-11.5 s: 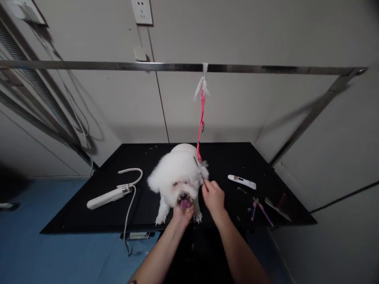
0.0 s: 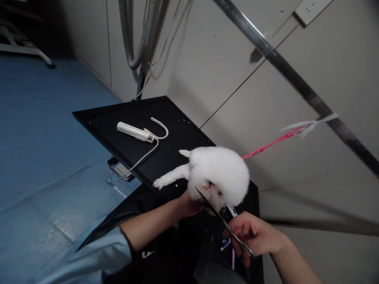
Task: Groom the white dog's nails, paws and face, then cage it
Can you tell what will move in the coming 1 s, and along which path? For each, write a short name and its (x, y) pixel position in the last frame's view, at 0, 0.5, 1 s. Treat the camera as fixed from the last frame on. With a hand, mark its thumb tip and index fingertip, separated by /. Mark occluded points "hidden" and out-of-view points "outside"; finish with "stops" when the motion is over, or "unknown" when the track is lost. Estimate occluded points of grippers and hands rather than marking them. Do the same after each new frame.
metal grooming scissors: (223, 220) (226, 211) (220, 225)
right hand: (244, 257)/(225, 237) (240, 243)/(225, 225) (236, 267)/(220, 242)

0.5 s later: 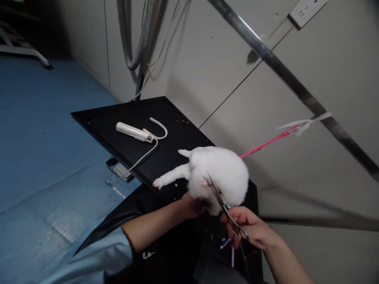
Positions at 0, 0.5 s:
metal grooming scissors: (225, 208) (219, 222)
right hand: (239, 238)/(224, 221) (236, 262)/(220, 239)

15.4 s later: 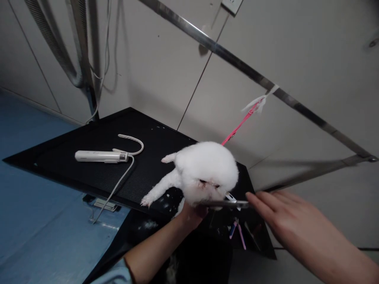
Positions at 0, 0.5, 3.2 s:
metal grooming scissors: (230, 204) (235, 189) (175, 245)
right hand: (272, 209)/(247, 201) (278, 201)/(255, 187) (190, 265)/(181, 254)

